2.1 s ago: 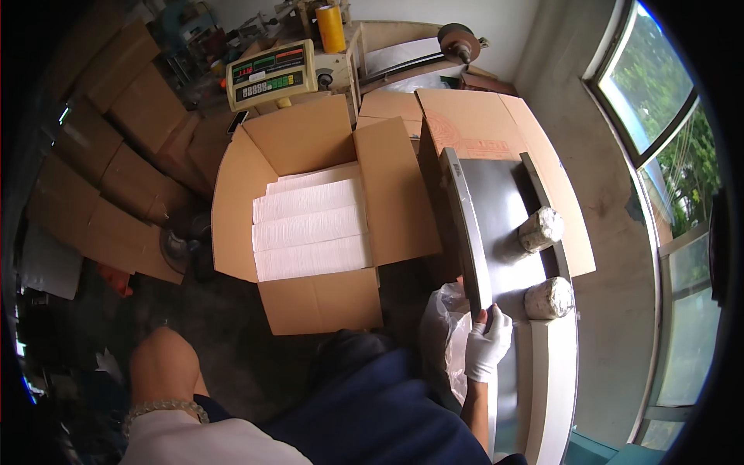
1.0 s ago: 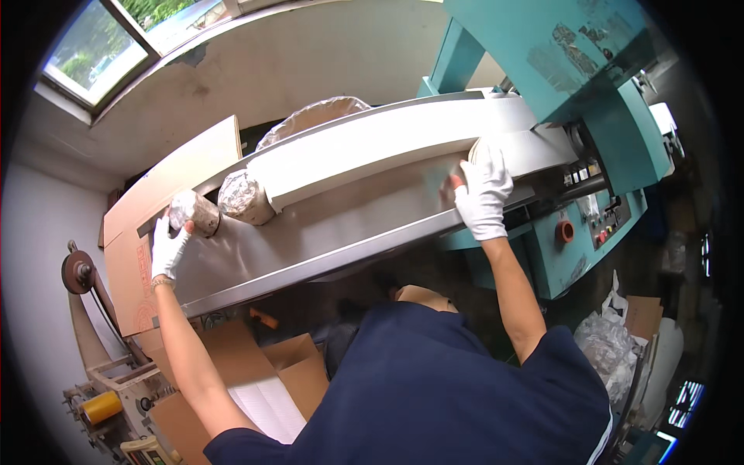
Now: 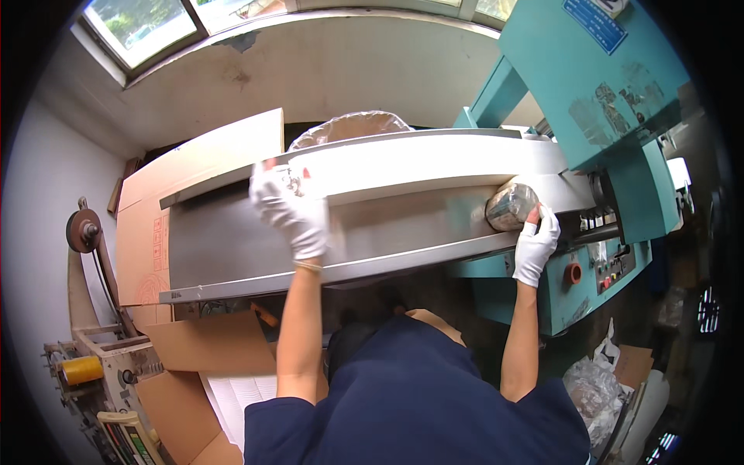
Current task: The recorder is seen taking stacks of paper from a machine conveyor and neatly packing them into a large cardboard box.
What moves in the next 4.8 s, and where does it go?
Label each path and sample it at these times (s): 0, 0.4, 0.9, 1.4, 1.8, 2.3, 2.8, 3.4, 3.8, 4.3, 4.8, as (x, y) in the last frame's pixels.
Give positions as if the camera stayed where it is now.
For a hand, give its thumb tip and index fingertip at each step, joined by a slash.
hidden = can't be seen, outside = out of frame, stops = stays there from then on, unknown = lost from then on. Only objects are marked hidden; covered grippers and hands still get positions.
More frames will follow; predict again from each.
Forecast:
foil-wrapped cylindrical weight: (291, 183) (282, 246) (285, 244) (284, 247) (284, 247) (284, 247) (284, 247) (284, 247) (284, 247) (277, 241) (281, 232)
long stack of white paper: (389, 165) (365, 174) (363, 173) (371, 172) (338, 177) (324, 161) (190, 408) (215, 414) stops
left hand: (315, 176)/(282, 166) (293, 222)/(288, 216) (287, 212)/(268, 169) (290, 185)/(284, 170) (260, 179)/(254, 177) (258, 167)/(248, 168) (198, 431)/(197, 428) (229, 427)/(232, 442) (253, 381)/(243, 388) (322, 237)/(267, 246) (309, 229)/(247, 242)
right hand: (531, 209)/(540, 205) (397, 224)/(397, 211) (301, 231)/(303, 221) (437, 161)/(462, 149) (401, 169)/(424, 148) (352, 157)/(360, 147) (197, 384)/(166, 345) (220, 387)/(197, 370) (274, 390)/(269, 385) (364, 256)/(371, 252) (355, 254)/(363, 256)

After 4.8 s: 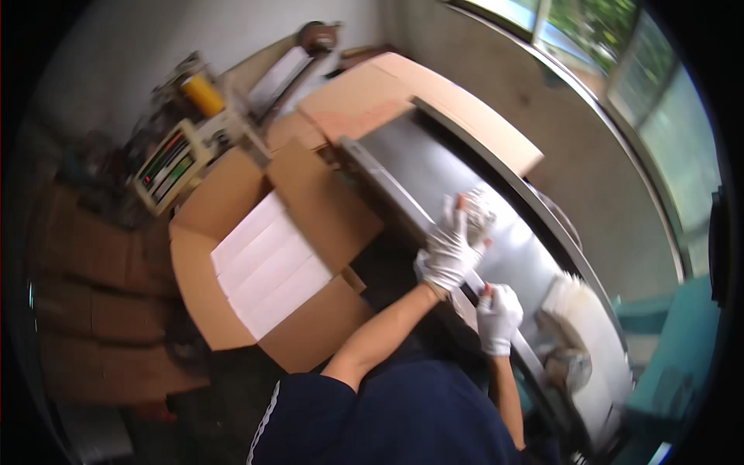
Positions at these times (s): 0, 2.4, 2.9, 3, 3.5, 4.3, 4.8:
foil-wrapped cylindrical weight: (474, 216) (560, 294) stops
large open cardboard box: (273, 262) (276, 275) (266, 282) stops
left hand: (483, 237)/(451, 193) (248, 352)/(257, 359) (190, 323)/(174, 315) (198, 308)/(192, 298) (447, 371)/(462, 355) (497, 277)/(497, 268) (502, 280)/(495, 266)
right hand: (485, 285)/(485, 293) (356, 266)/(373, 281) (371, 294)/(372, 306) (365, 308)/(370, 319) (457, 360)/(455, 353) (505, 278)/(503, 287) (509, 274)/(508, 280)

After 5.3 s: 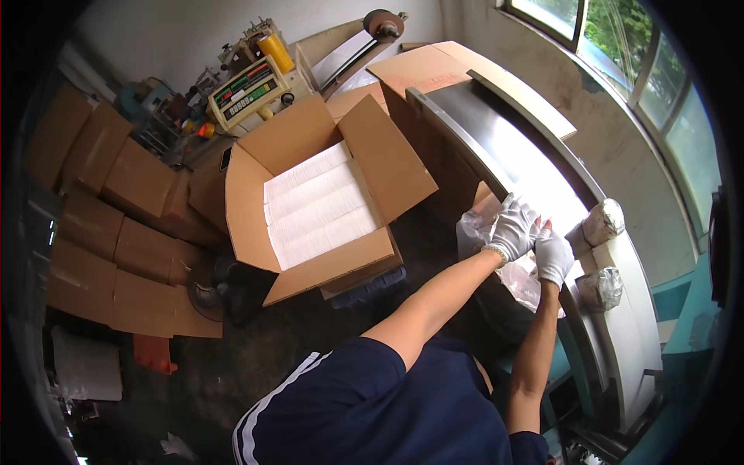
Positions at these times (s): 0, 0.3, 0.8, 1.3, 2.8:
left hand: (543, 220)/(537, 213) (541, 222)/(536, 215) (540, 225)/(541, 214) (540, 225)/(542, 212) (529, 212)/(521, 212)

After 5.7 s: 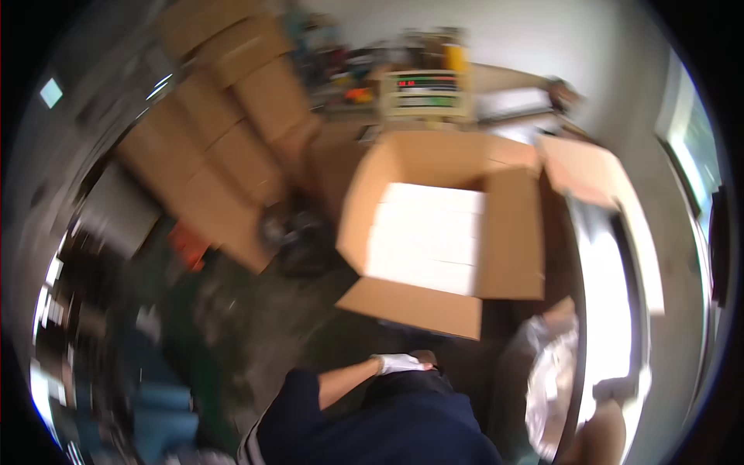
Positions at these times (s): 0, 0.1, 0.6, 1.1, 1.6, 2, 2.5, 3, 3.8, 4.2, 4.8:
foil-wrapped cylindrical weight: hidden (622, 392) (607, 425) (604, 420) stops
foil-wrapped cylindrical weight: (622, 386) (622, 386) (622, 386) (660, 393) (651, 380) (656, 349) (637, 359) stops
left hand: (431, 367)/(422, 373) (440, 366)/(429, 369) (592, 393)/(594, 383) (641, 364)/(635, 367) (635, 371)/(641, 355) (640, 373)/(649, 338) (605, 345)/(593, 344) (607, 339)/(594, 341) (607, 342)/(594, 342) (536, 229)/(530, 213) (466, 233)/(467, 223)

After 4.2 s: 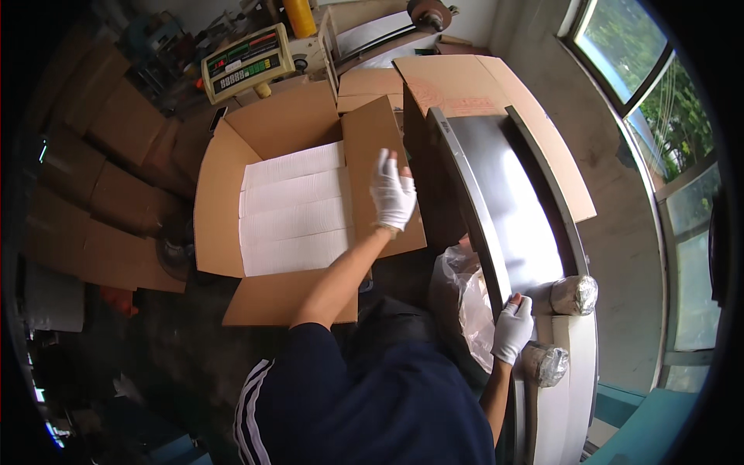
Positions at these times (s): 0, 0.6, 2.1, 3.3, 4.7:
long stack of white paper: (581, 372) (581, 372) (581, 372) (573, 353) (595, 318)
left hand: (409, 173)/(398, 157) (344, 190)/(344, 178) (486, 283)/(479, 273) (562, 299)/(568, 284) (588, 269)/(585, 226)
right hand: (518, 295)/(515, 302) (520, 302)/(515, 312) (497, 309)/(508, 308) (565, 410)/(569, 429) (598, 358)/(606, 361)

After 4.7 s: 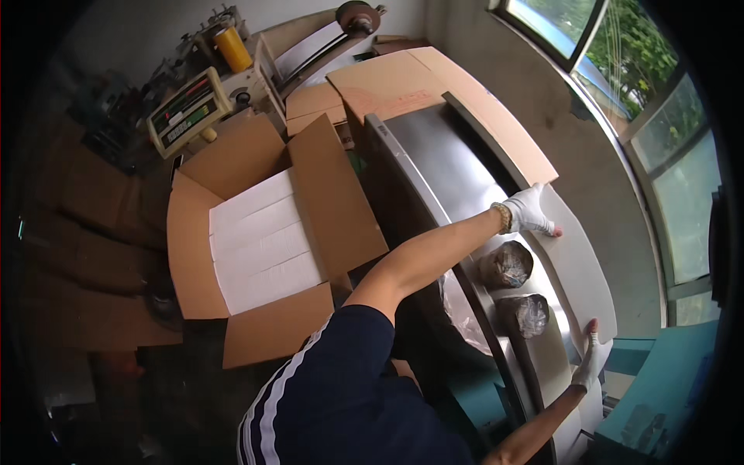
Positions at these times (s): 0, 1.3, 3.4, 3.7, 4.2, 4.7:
long stack of white paper: (574, 273) (226, 198) (253, 196) (244, 192) (234, 192) (234, 192)
left hand: (550, 228)/(538, 185) (218, 199)/(211, 206) (239, 195)/(239, 202) (230, 203)/(217, 213) (304, 248)/(303, 235) (458, 334)/(469, 312)
right hand: (590, 311)/(601, 309) (249, 175)/(267, 165) (269, 181)/(284, 178) (273, 182)/(282, 179) (298, 250)/(297, 244) (408, 349)/(410, 342)

